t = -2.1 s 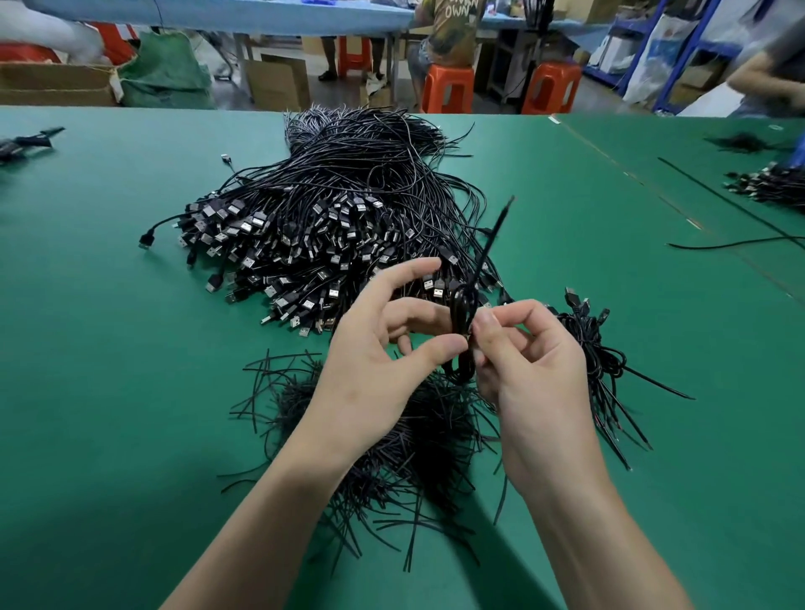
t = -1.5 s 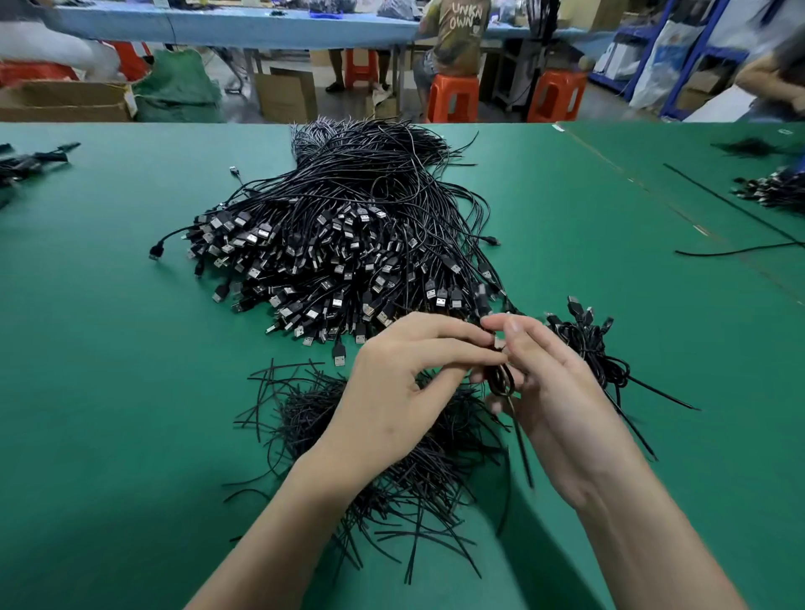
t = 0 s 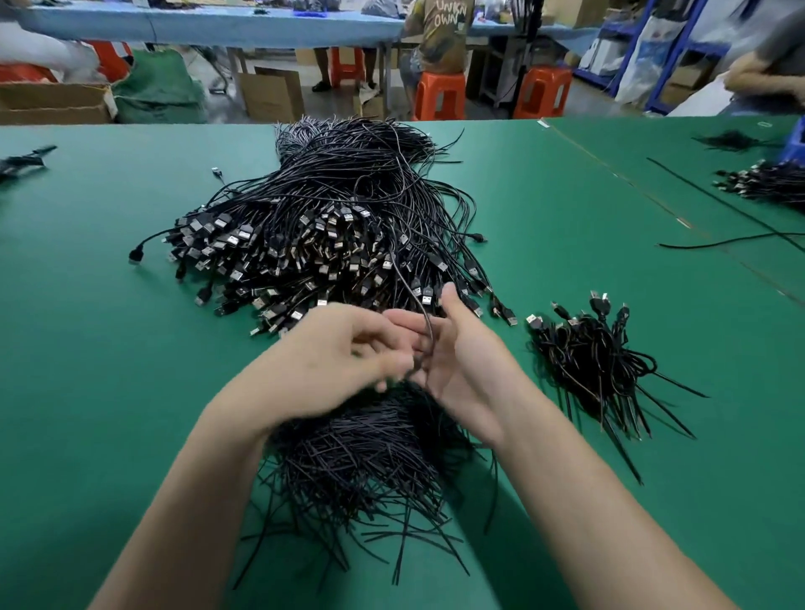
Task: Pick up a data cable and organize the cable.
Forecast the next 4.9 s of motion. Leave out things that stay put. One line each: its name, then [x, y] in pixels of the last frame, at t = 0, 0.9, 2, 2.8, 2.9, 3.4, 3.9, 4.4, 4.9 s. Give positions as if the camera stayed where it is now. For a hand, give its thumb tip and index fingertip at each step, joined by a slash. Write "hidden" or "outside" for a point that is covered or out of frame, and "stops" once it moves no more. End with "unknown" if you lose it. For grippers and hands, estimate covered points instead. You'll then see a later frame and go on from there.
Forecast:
black USB data cable: [425, 330] [451, 380] [475, 286] [447, 310] [423, 337] [434, 358] [421, 361] [403, 352] [411, 348]
left hand: [406, 359]/[407, 362] [430, 342]/[442, 352] [427, 314]/[421, 332] [418, 329]/[414, 337] [415, 335]/[404, 340] [411, 338]/[430, 344] [413, 318]/[421, 320] [412, 298]/[422, 297] [404, 291]/[416, 285]
right hand: [440, 289]/[382, 322] [454, 276]/[437, 314] [455, 273]/[425, 309] [429, 304]/[423, 339] [413, 324]/[400, 378] [412, 353]/[397, 397] [414, 333]/[416, 351] [420, 335]/[395, 349] [388, 351]/[388, 392]

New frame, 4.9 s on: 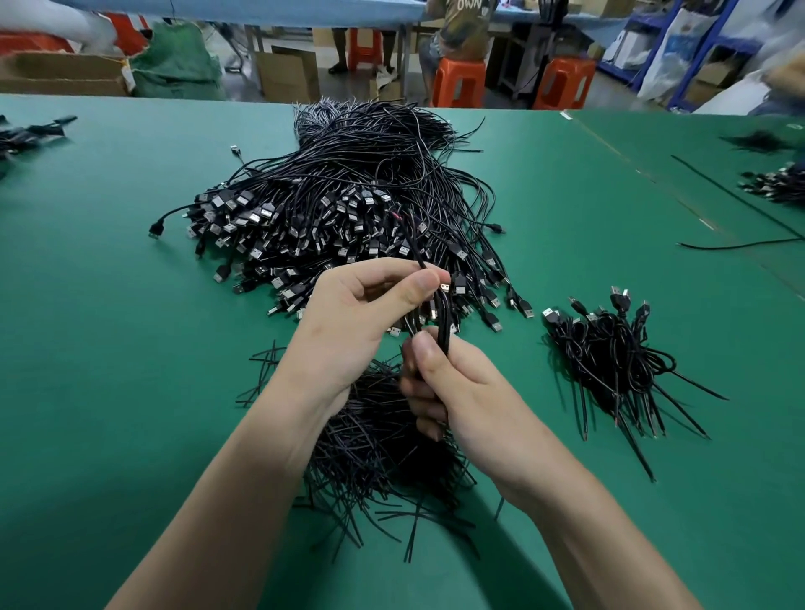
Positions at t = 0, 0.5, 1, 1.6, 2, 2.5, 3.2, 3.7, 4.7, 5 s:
black USB data cable: [438, 332] [436, 333] [445, 301] [499, 314] [440, 333] [436, 307] [465, 316] [470, 326] [481, 318] [489, 311]
left hand: [434, 274]/[446, 270] [448, 312]/[457, 297] [437, 291]/[468, 282] [412, 280]/[438, 244] [435, 310]/[460, 316] [435, 281]/[456, 285] [451, 302]/[464, 309] [406, 377]/[398, 382] [456, 327]/[468, 322] [460, 325]/[483, 322]
right hand: [414, 334]/[412, 375] [422, 332]/[434, 377] [476, 291]/[406, 337] [508, 269]/[481, 306] [436, 301]/[447, 362] [439, 306]/[419, 337] [458, 322]/[475, 358] [466, 330]/[472, 374] [476, 325]/[481, 371] [487, 318]/[493, 360]

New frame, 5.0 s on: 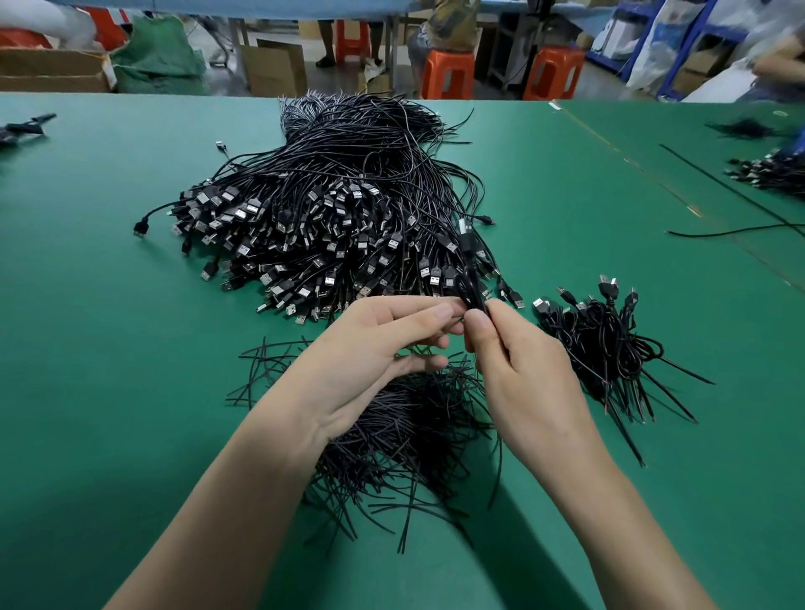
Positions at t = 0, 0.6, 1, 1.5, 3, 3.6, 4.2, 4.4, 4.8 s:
black USB data cable: [477, 302] [476, 304] [466, 331] [471, 325] [472, 321] [471, 326] [487, 335] [473, 324] [473, 328]
black twist tie: [460, 314] [457, 320] [476, 334] [481, 325] [480, 316] [476, 303] hidden hidden hidden
left hand: [448, 316]/[470, 313] [453, 330]/[471, 308] [469, 343]/[474, 346] [462, 327]/[475, 340] [471, 313]/[472, 331] [452, 295]/[472, 293] [456, 298]/[482, 321] [472, 333]/[470, 299] [450, 328]/[470, 303]
right hand: [474, 309]/[481, 350] [464, 309]/[472, 360] [452, 336]/[472, 381] [464, 328]/[478, 381] [487, 288]/[492, 305] [481, 292]/[486, 308] [481, 303]/[489, 310] [483, 297]/[488, 311] [471, 322]/[480, 318]

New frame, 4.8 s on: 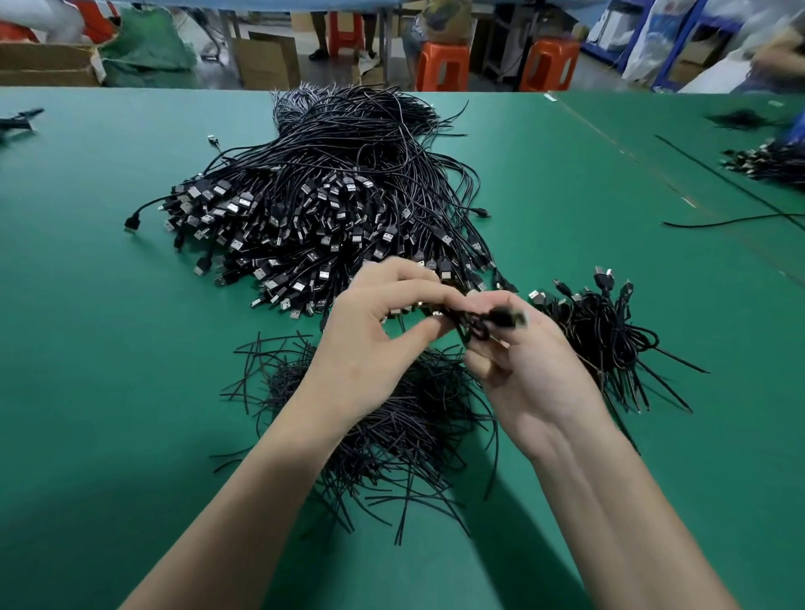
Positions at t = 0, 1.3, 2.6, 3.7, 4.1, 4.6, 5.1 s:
black USB data cable: [468, 319] [512, 314] hidden hidden hidden hidden hidden
black USB data cable: hidden hidden [514, 341] [515, 293] [461, 336] [461, 339] [536, 278]
left hand: [445, 320]/[465, 294] [430, 308]/[456, 291] [464, 377]/[447, 372] [469, 319]/[465, 335] [454, 303]/[424, 298] [443, 306]/[427, 300] [468, 321]/[483, 331]
right hand: [466, 314]/[475, 309] [507, 299]/[506, 296] [498, 248]/[481, 261] [520, 229]/[477, 220] [474, 258]/[407, 352] [451, 294]/[408, 353] [537, 226]/[490, 253]

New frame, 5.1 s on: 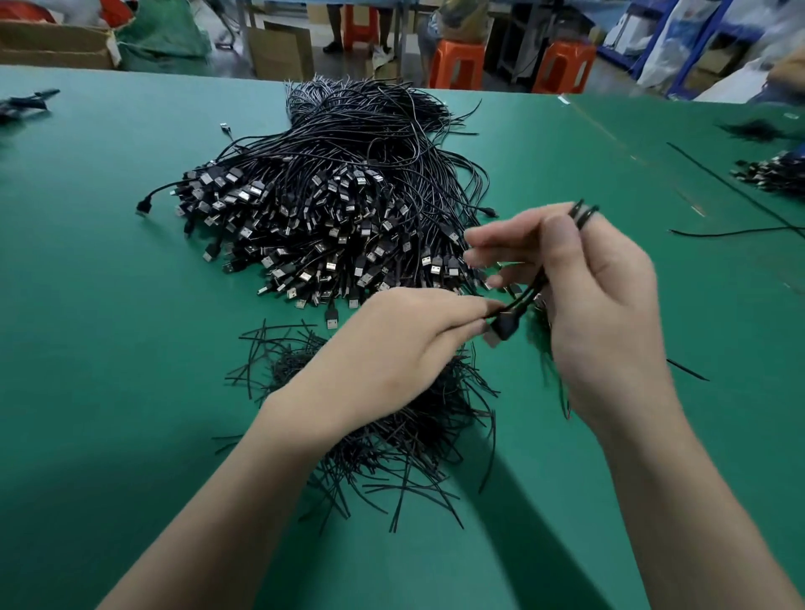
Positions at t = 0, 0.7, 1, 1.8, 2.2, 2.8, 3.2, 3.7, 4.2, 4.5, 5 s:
black USB data cable: [541, 277] [531, 285] [463, 314] [461, 353] [455, 350] [437, 351] [466, 332] [458, 327] [460, 308] [443, 339] [464, 312]
left hand: [472, 316]/[485, 327] [467, 327]/[492, 358] [451, 315]/[437, 319] [442, 303]/[453, 312] [443, 308]/[445, 316] [438, 300]/[445, 306] [455, 290]/[466, 345] [458, 284]/[440, 336] [455, 308]/[474, 297] [449, 300]/[455, 321] [438, 290]/[419, 339]
right hand: [544, 225]/[497, 249] [537, 233]/[493, 238] [452, 306]/[443, 358] [443, 323]/[419, 353] [446, 319]/[442, 333] [431, 341]/[401, 365] [450, 307]/[449, 351] [460, 304]/[430, 344] [458, 309]/[448, 345] [441, 349]/[465, 364] [440, 315]/[456, 299]

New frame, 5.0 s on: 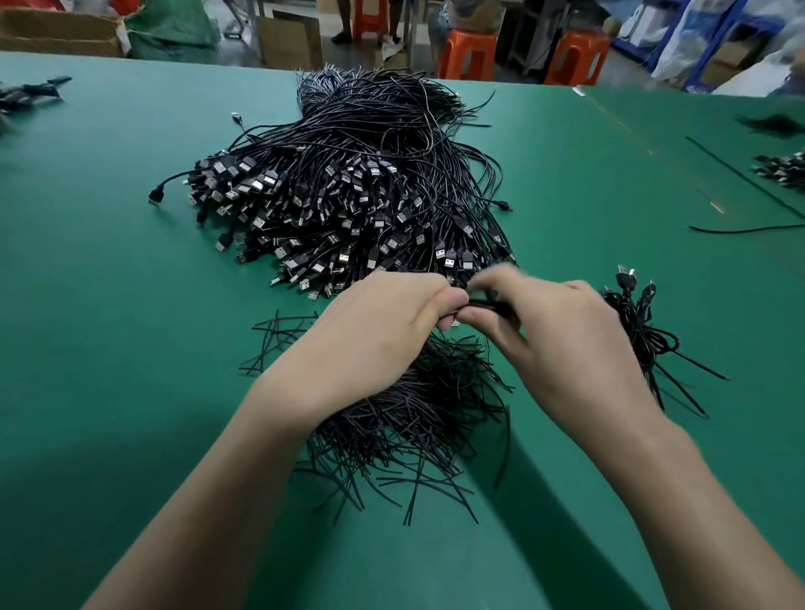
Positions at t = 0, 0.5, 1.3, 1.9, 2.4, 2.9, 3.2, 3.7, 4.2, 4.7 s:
black USB data cable: [484, 306] [491, 293] [472, 309] [499, 304] [497, 326] [481, 311] [491, 303] [480, 306] [490, 334] [483, 322]
black twist tie: hidden hidden hidden hidden hidden [441, 320] [470, 304] [491, 294] [496, 321] [498, 314]
left hand: [459, 282]/[438, 332] [478, 275]/[486, 341] [464, 273]/[471, 320] [445, 335]/[442, 329] [419, 339]/[412, 347] [433, 313]/[457, 302] [454, 299]/[481, 294] [460, 312]/[470, 307] [481, 326]/[482, 345] [483, 309]/[482, 332]
right hand: [462, 308]/[476, 292] [488, 276]/[448, 279] [469, 288]/[467, 349] [495, 298]/[487, 340] [490, 314]/[480, 354] [475, 306]/[467, 350] [488, 304]/[470, 344] [478, 300]/[464, 346] [476, 320]/[472, 377] [475, 329]/[458, 362]

